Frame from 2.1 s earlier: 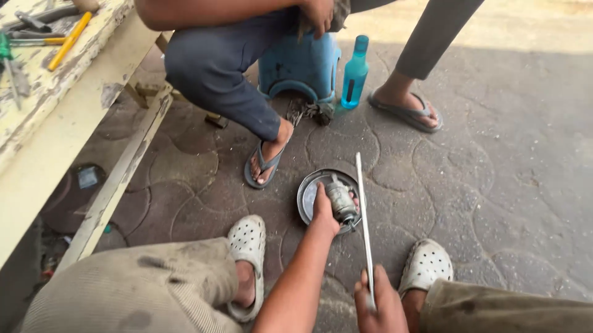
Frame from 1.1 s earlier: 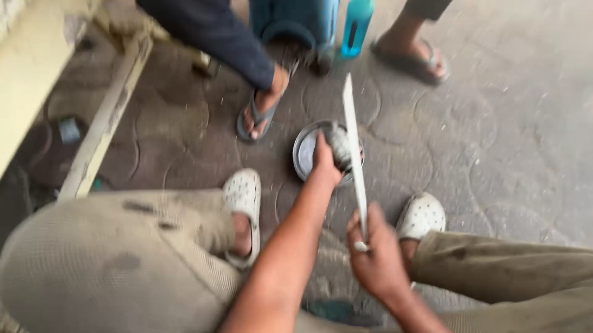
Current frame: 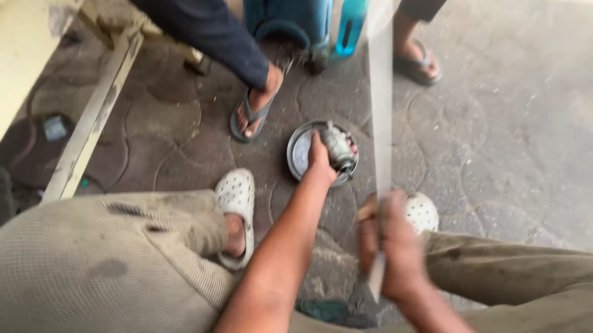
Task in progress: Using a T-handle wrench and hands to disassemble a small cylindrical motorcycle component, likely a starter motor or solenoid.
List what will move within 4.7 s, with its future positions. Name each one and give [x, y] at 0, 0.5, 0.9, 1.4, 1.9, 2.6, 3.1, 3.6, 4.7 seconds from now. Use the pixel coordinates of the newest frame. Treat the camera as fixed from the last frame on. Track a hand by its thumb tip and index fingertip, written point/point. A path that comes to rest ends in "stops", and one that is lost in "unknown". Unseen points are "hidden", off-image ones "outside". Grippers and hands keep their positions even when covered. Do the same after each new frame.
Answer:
metal T-handle wrench: [383, 143] [388, 133] [343, 177] [354, 171] [369, 161] [363, 159] [345, 178] [354, 164] [348, 180]
right hand: [361, 217]/[369, 213] [373, 215]/[375, 211] [342, 229]/[349, 225] [341, 224]/[356, 231] [356, 221]/[369, 231] [350, 216]/[363, 221] [341, 217]/[355, 225] [343, 217]/[357, 223] [346, 220]/[358, 228]

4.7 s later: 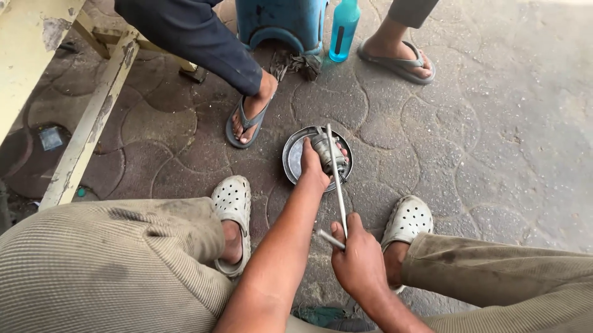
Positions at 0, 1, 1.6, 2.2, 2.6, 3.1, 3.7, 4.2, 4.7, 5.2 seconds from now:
metal T-handle wrench: [337, 185] [336, 187] [341, 188] [341, 177] [348, 178] [348, 176] [346, 182] [352, 187] [352, 178] [391, 177]
left hand: [306, 137]/[334, 139] [305, 137]/[332, 142] [306, 131]/[322, 132] [297, 131]/[324, 135] [291, 131]/[316, 135] [291, 130]/[311, 138] [293, 134]/[317, 141] [294, 133]/[320, 139] [293, 135]/[321, 140] [316, 134]/[329, 147]
right hand: [335, 224]/[348, 232] [334, 225]/[348, 232] [339, 227]/[354, 234] [347, 215]/[363, 217] [367, 212]/[381, 213] [375, 209]/[381, 205] [365, 216]/[377, 216] [368, 225]/[381, 226] [366, 210]/[375, 203] [389, 210]/[395, 204]

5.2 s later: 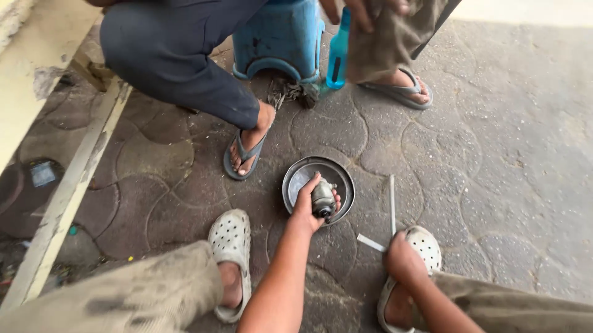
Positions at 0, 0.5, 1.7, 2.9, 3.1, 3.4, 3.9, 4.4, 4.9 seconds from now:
metal T-handle wrench: [393, 215] [372, 215] stops
cylindrical metal motor body: [322, 197] [323, 193] [324, 197] [323, 198] [325, 200] [329, 203] [326, 202] [330, 205] [333, 207]
round metal motor end cap: [323, 185] [323, 181] [323, 187] [321, 188] [321, 189] [327, 193] [325, 191] [329, 194] [332, 197]
left hand: [315, 173]/[328, 186] [319, 173]/[326, 180] [316, 179]/[324, 184] [315, 183]/[325, 187] [315, 184]/[324, 188] [318, 187]/[329, 190] [319, 187]/[331, 191] [323, 191]/[333, 195] [325, 192]/[334, 195]
right hand: [392, 250]/[398, 242] [336, 201]/[336, 209] [332, 199]/[336, 202] [327, 200]/[336, 203] [326, 199]/[336, 202] [324, 199]/[330, 196] [328, 206]/[334, 205] [328, 210]/[336, 210] [330, 211]/[337, 207]

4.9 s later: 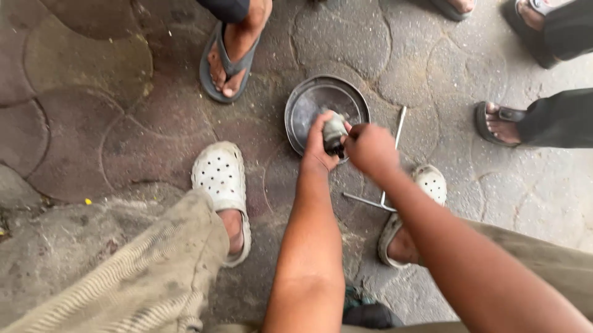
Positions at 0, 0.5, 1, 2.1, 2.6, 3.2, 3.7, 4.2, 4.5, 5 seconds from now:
cylindrical metal motor body: [335, 133] [325, 127] [333, 135] [331, 149] [330, 139] [320, 136] [313, 136] [328, 128] [337, 125] [331, 126]
round metal motor end cap: [335, 120] [326, 113] [331, 121] [331, 136] [328, 125] [317, 122] [311, 121] [317, 118] [326, 115] [321, 117]
long thin metal bolt: hidden hidden hidden hidden [342, 149] [345, 152] [345, 131] hidden hidden hidden
left hand: [328, 114]/[337, 118] [320, 112]/[332, 116] [324, 117]/[335, 123] [325, 127]/[334, 131] [325, 119]/[335, 123] [313, 116]/[324, 120] [306, 112]/[318, 118] [315, 104]/[323, 112] [324, 101]/[332, 111] [320, 104]/[324, 109]
right hand: [338, 142]/[346, 136] [338, 139]/[344, 141] [331, 149]/[348, 149] [339, 148]/[346, 154] [348, 157]/[348, 162] [348, 165]/[342, 172] [347, 143]/[346, 147] [324, 155]/[322, 165] [338, 140]/[333, 156] [339, 141]/[332, 149]

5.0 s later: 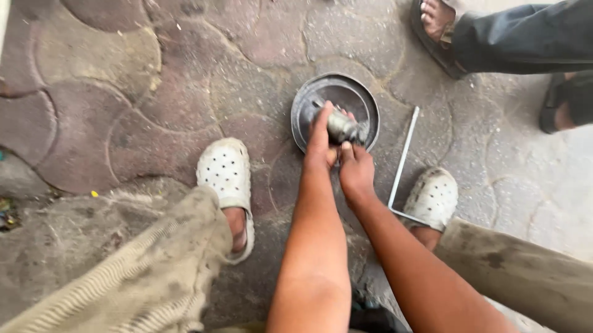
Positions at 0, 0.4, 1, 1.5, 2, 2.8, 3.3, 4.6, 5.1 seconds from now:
cylindrical metal motor body: [342, 127] [342, 121] [342, 118] [338, 118] [342, 124] [337, 128] [346, 132] [361, 122] [359, 119]
round metal motor end cap: [332, 117] [332, 111] [332, 110] [329, 107] [334, 113] [331, 115] [343, 115] [361, 105] [351, 101]
long thin metal bolt: [340, 143] [339, 141] hidden hidden [355, 154] [363, 142] hidden hidden hidden
left hand: [331, 103]/[335, 108] [333, 101]/[338, 105] [329, 99]/[327, 103] [329, 98]/[329, 102] [330, 99]/[330, 103] [329, 102]/[333, 106] [341, 101]/[344, 110] [369, 101]/[368, 101] [366, 96]/[366, 91]
right hand: [350, 143]/[342, 151] [353, 143]/[344, 154] [354, 145]/[346, 158] [362, 150]/[356, 168] [366, 158]/[360, 172] [372, 153]/[363, 163] [347, 142]/[343, 153] [345, 140]/[350, 142] [347, 140]/[361, 139]

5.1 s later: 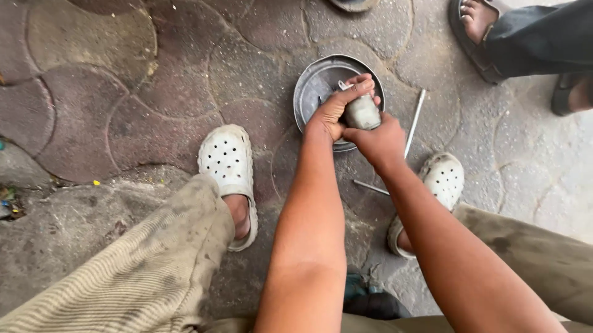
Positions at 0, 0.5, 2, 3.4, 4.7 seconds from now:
cylindrical metal motor body: [362, 112] [361, 123] [357, 109] [360, 116] [371, 139]
round metal motor end cap: [353, 93] [356, 108] [355, 91] [346, 93] [340, 99]
left hand: [369, 88]/[369, 83] [370, 98]/[368, 101] [365, 89]/[363, 94] [349, 67]/[354, 78] [331, 79]/[339, 94]
right hand: [349, 135]/[364, 133] [347, 144]/[360, 148] [344, 127]/[359, 125] [348, 136]/[363, 126] [356, 158]/[371, 148]

